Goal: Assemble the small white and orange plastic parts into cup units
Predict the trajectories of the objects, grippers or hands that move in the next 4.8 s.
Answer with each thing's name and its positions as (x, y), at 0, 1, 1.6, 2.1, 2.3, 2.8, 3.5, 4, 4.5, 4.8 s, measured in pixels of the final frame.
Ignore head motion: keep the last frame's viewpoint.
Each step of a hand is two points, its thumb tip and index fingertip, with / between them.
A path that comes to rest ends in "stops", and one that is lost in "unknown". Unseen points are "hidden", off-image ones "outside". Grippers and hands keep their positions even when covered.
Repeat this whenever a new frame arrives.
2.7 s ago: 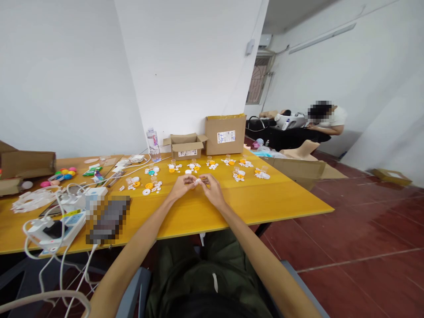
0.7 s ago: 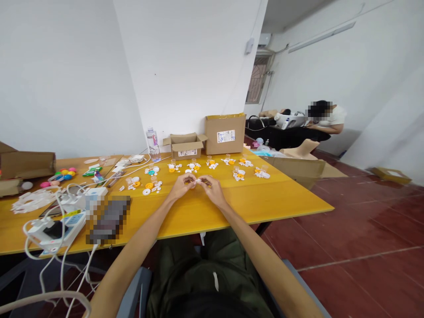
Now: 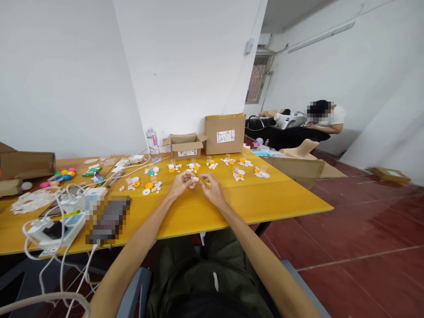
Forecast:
right hand: (201, 182)/(197, 179) (210, 183)/(208, 185) (199, 180)/(199, 183) (199, 181)/(197, 180) (200, 183)/(198, 183) (197, 183)/(196, 182) stops

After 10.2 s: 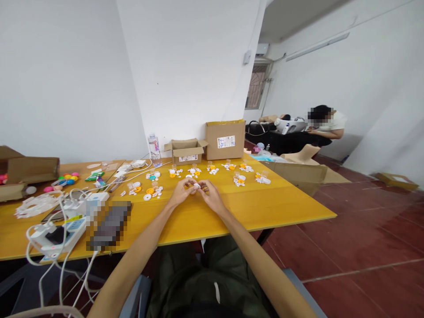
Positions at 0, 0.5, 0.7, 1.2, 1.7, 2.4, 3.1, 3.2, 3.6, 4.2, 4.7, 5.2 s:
right hand: (196, 188)/(195, 187) (198, 186)/(196, 189) (198, 186)/(196, 189) (197, 186)/(196, 189) (198, 186)/(197, 189) (199, 185)/(196, 187) (199, 185)/(198, 192) (199, 185)/(198, 192) (199, 184)/(200, 193) (200, 183)/(201, 194) (199, 184)/(199, 192) (198, 185)/(198, 190)

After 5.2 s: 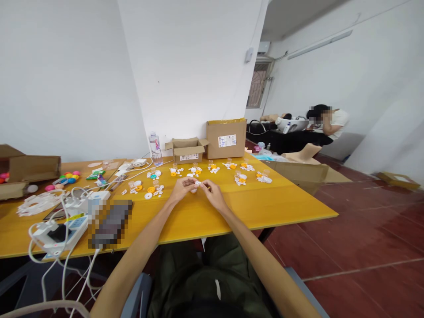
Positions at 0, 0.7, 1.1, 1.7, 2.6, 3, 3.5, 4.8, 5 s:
left hand: (200, 187)/(197, 183) (199, 186)/(197, 183) (198, 183)/(196, 181) (200, 185)/(199, 183) (195, 185)/(195, 184) (196, 194)/(194, 190) (199, 196)/(196, 193) stops

